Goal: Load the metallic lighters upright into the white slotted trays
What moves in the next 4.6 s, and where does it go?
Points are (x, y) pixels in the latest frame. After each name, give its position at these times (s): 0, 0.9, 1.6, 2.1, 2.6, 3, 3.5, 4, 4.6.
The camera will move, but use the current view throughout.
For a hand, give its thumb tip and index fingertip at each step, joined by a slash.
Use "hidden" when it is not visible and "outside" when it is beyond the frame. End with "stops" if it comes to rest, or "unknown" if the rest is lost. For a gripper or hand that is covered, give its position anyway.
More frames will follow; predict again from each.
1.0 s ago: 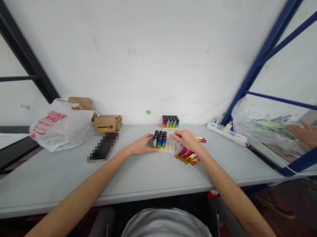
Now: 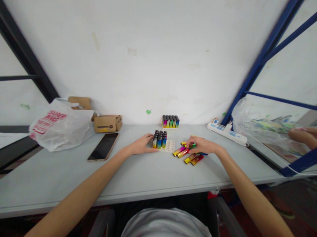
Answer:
red-gold metallic lighter: (184, 152) (183, 130) (178, 136) (174, 138) (167, 144) (164, 144) stops
red-gold metallic lighter: (201, 140) (201, 140) (201, 140) (201, 140) (201, 140) (201, 140) (201, 140) (201, 143) (201, 147)
right hand: (188, 152)/(187, 149) (181, 121)/(180, 122) (172, 134)/(177, 141) (169, 136)/(172, 141) (165, 144)/(170, 147) (163, 145)/(167, 144) (170, 138)/(174, 144) (201, 139)/(200, 140) (200, 143)/(199, 141)

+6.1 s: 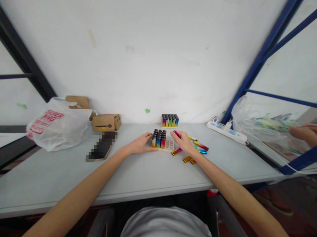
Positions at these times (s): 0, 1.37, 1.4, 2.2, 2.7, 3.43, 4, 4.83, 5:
pink-gold metallic lighter: (177, 136) (169, 136) stops
red-gold metallic lighter: (193, 161) (193, 161) (193, 161) (198, 158) (187, 125) (181, 137) (178, 136) (168, 138) (168, 137)
right hand: (170, 132)/(177, 139) (168, 138)/(169, 139) (169, 138)/(169, 139) (201, 159)/(198, 157) (191, 121)/(188, 122) (179, 128)/(182, 140) (178, 128)/(172, 136) (170, 138)/(168, 137) (171, 138)/(169, 136)

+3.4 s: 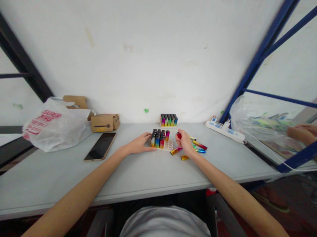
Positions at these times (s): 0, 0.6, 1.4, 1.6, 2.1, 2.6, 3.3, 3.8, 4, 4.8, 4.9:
red-gold metallic lighter: (179, 136) (177, 136) (167, 138) stops
pink-gold metallic lighter: (176, 150) (176, 150) (176, 150) (176, 150) (176, 150) (175, 148) (177, 135) (179, 134) (181, 135) (177, 135) (174, 139)
right hand: (178, 128)/(181, 140) (177, 128)/(171, 135) (169, 138)/(167, 137) (170, 138)/(168, 136) (177, 139)/(176, 140) (181, 147)/(180, 144) (173, 133)/(171, 130) (175, 131)/(174, 134) (175, 132)/(180, 141) (173, 134)/(175, 139) (173, 135)/(177, 140)

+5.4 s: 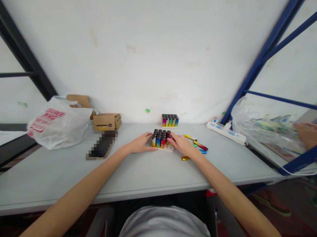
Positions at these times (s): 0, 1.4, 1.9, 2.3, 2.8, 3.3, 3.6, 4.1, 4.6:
silver-gold metallic lighter: (190, 138) (191, 128) (185, 133) (183, 137) (177, 142) (170, 143) stops
red-gold metallic lighter: (201, 145) (201, 145) (201, 145) (201, 145) (201, 145) (201, 145) (201, 145) (201, 145) (198, 137)
right hand: (168, 139)/(169, 140) (192, 124)/(189, 126) (184, 128)/(184, 138) (182, 130)/(184, 140) (175, 136)/(174, 139) (171, 139)/(172, 141) (165, 141)/(170, 141) (190, 135)/(191, 138) (198, 138)/(200, 138)

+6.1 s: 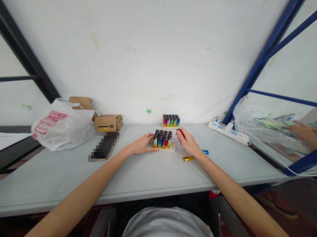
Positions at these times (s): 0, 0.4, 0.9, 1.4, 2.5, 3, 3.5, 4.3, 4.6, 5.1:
red-gold metallic lighter: (181, 134) (174, 143) (170, 144) (167, 145) stops
green-gold metallic lighter: (197, 146) (197, 146) (197, 146) (197, 146) (190, 136) (180, 133) (180, 136) (174, 138) stops
blue-gold metallic lighter: (205, 151) (205, 151) (205, 151) (205, 151) (205, 151) (205, 151) (205, 151) (205, 151) (205, 151) (199, 145)
right hand: (177, 132)/(178, 138) (171, 140)/(172, 142) (168, 145)/(169, 144) (189, 131)/(187, 128) (192, 132)/(191, 131) (174, 130)/(175, 132) (175, 134)/(180, 140) (172, 137)/(176, 142) (180, 142)/(178, 139) (201, 148)/(201, 147)

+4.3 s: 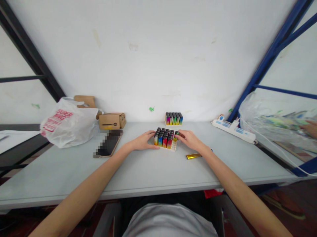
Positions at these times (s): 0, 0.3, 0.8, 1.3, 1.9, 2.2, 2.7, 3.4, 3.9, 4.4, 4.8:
blue-gold metallic lighter: (212, 150) (212, 150) (203, 143) (195, 127) (189, 132) (189, 132) (183, 134) (176, 137) stops
right hand: (175, 135)/(179, 140) (183, 140)/(181, 137) (204, 146)/(204, 145) (196, 119)/(195, 123) (184, 128)/(185, 134) (185, 130)/(184, 134) (181, 131)/(181, 133) (176, 138)/(181, 142) (176, 139)/(179, 141) (179, 142)/(181, 145) (199, 157)/(198, 154)

